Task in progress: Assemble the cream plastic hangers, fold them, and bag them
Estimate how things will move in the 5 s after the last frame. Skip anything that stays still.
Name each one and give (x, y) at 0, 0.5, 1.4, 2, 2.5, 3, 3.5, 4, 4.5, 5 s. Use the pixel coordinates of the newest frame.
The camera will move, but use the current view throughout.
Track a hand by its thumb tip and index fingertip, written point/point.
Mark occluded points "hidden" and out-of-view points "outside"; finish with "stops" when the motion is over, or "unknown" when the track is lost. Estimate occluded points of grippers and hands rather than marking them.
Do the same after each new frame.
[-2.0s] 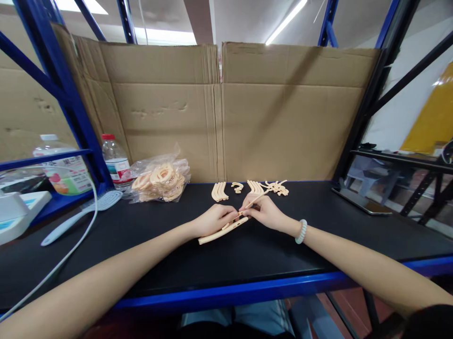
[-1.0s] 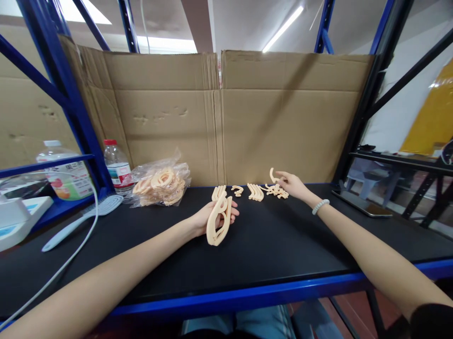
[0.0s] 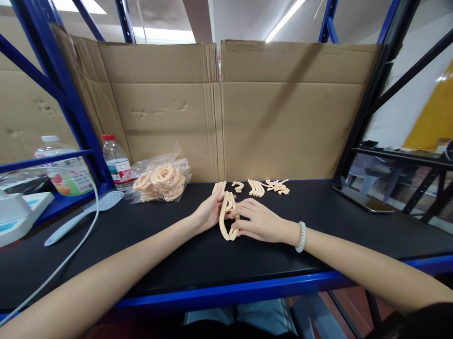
cream plastic hanger arm: (222, 218) (226, 215) (224, 211) (225, 211) (225, 212) (225, 212) (225, 213) (226, 212) (229, 214) (227, 210)
cream plastic hanger hook: (231, 211) (234, 207) (231, 202) (233, 202) (234, 202) (234, 202) (234, 202) (234, 202) (238, 211) (246, 219)
cream plastic hanger arm: (235, 226) (249, 214) (255, 192) (263, 186) stops
left hand: (225, 191)/(236, 198) (231, 198)/(233, 204) (223, 198)/(224, 204) (224, 197)/(226, 204) (225, 197)/(227, 204) (226, 197)/(227, 205) (226, 196)/(228, 205) (226, 197)/(228, 205) (235, 197)/(235, 206) (234, 200)/(235, 204)
right hand: (237, 233)/(236, 230) (242, 226)/(242, 221) (256, 195)/(251, 194) (269, 187)/(264, 190) (270, 189)/(262, 191) (267, 194)/(264, 196) (264, 192)/(258, 191) (249, 204)/(243, 196) (244, 213)/(234, 212) (243, 206)/(233, 198)

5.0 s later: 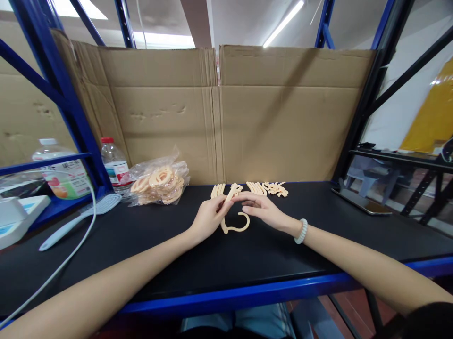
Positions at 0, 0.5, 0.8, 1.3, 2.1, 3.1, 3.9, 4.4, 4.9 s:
cream plastic hanger arm: (225, 213) (230, 209) (230, 208) (232, 207) (219, 217) (227, 200) (215, 200) (207, 192) (211, 193)
cream plastic hanger hook: (244, 222) (226, 229) (227, 232) (229, 234) (234, 209) (247, 210) (246, 216) (253, 196) (238, 185)
small cream hanger end piece: (234, 194) (256, 220) (258, 224) (252, 219) (276, 182) (273, 186) (273, 186) hidden hidden
left hand: (232, 203)/(233, 207) (232, 213)/(237, 208) (232, 212)/(232, 214) (232, 210)/(230, 213) (223, 194)/(224, 200) (218, 190)/(210, 181) (237, 221)/(235, 226) (208, 199)/(212, 202) (210, 203)/(215, 201)
right hand: (241, 209)/(232, 201) (240, 206)/(243, 214) (238, 208)/(242, 220) (241, 209)/(246, 220) (278, 181)/(271, 183) (241, 216)/(244, 214) (238, 221)/(243, 224) (247, 198)/(247, 201) (241, 190)/(238, 190)

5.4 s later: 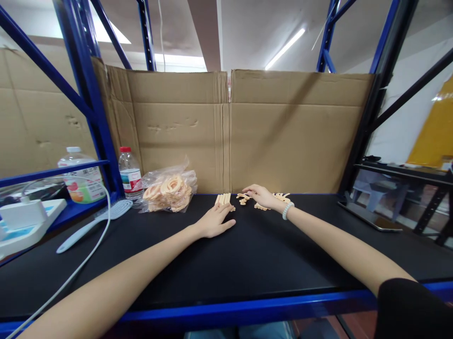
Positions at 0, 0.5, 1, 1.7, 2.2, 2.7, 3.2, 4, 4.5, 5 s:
smartphone: (373, 218) (373, 218) (373, 218) (373, 218) (373, 218) (373, 218) (373, 218) (373, 218) (373, 218) (359, 209)
right hand: (247, 191)/(242, 192) (257, 196)/(253, 195) (249, 193)/(246, 194) (257, 196)/(253, 197) (262, 201)/(260, 201) (256, 213)/(251, 206) (277, 198)/(271, 195) (276, 195)/(275, 199) (335, 196)/(345, 196) (355, 211)/(371, 208)

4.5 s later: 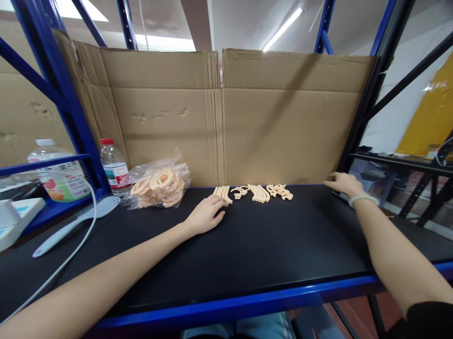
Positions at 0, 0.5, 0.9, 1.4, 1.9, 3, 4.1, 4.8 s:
smartphone: (347, 197) (356, 199) (357, 192) (356, 191) (354, 191) hidden (345, 195) (345, 195)
left hand: (223, 212)/(228, 209) (223, 212)/(228, 210) (223, 212)/(228, 211) (223, 212)/(228, 211) (223, 212)/(228, 211) (223, 212)/(228, 211) (216, 209)/(221, 202) (212, 206)/(217, 205)
right hand: (329, 187)/(338, 187) (347, 201)/(363, 198) (345, 197)/(361, 189) (345, 195)/(360, 188) (343, 195)/(358, 185) unknown

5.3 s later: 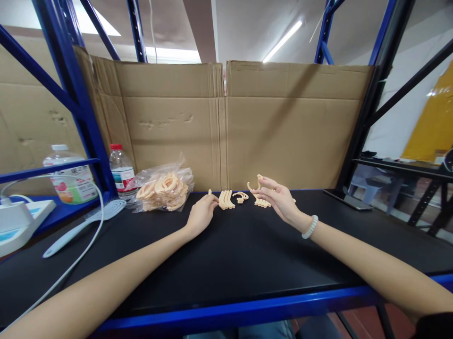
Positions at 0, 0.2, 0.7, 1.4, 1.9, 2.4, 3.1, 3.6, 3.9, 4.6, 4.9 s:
cream plastic hanger arm: (211, 198) (221, 193) (236, 200) (225, 206) (228, 210) (227, 213) (230, 214) (225, 210) (226, 209) (222, 204) (220, 205)
cream plastic hanger hook: (253, 186) (254, 187) (260, 195) (255, 204) (252, 204) (250, 204) (250, 206) (251, 207) (249, 205) (239, 199) (239, 197)
left hand: (216, 204)/(220, 205) (223, 204)/(225, 204) (233, 214)/(231, 206) (241, 220)/(237, 213) (244, 222)/(241, 217) (244, 222)/(241, 218) (246, 227)/(243, 223) (247, 223)/(241, 219) (246, 221)/(238, 217) (244, 216)/(238, 213) (242, 214)/(238, 211)
right hand: (261, 189)/(256, 182) (259, 193)/(255, 189) (252, 205)/(257, 200) (249, 213)/(251, 209) (246, 214)/(247, 214) (245, 215)/(248, 217) (242, 220)/(247, 219) (242, 220)/(248, 219) (242, 216)/(246, 217) (256, 205)/(253, 207) (260, 191)/(257, 192)

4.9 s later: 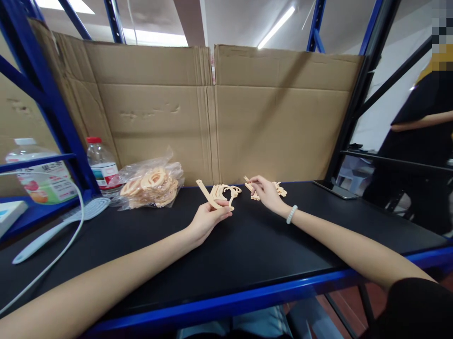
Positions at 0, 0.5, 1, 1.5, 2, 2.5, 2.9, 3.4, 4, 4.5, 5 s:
cream plastic hanger arm: (210, 200) (209, 200) (213, 203) (211, 204) (211, 203) (211, 198) (220, 203) (220, 217) (221, 213) stops
cream plastic hanger hook: (229, 191) (232, 192) (229, 199) (225, 206) (224, 201) (224, 191) (239, 190) (236, 204) (235, 200) stops
cream plastic hanger arm: (252, 186) (248, 187) (243, 189) (240, 195) (240, 197) (248, 195) (251, 205) (252, 214) (252, 210) stops
left hand: (233, 208)/(229, 205) (233, 211)/(228, 207) (235, 217)/(231, 212) (235, 220)/(230, 216) (233, 218)/(228, 213) (230, 206)/(225, 205) (212, 201)/(211, 197) (209, 218)/(208, 216) (209, 216)/(208, 214) (209, 214)/(208, 212) (206, 207)/(206, 205)
right hand: (251, 184)/(248, 185) (245, 196)/(248, 183) (238, 206)/(237, 201) (236, 212)/(234, 207) (234, 217)/(237, 212) (241, 201)/(244, 196) (263, 205)/(260, 201) (264, 215)/(263, 213) (262, 211)/(263, 210) stops

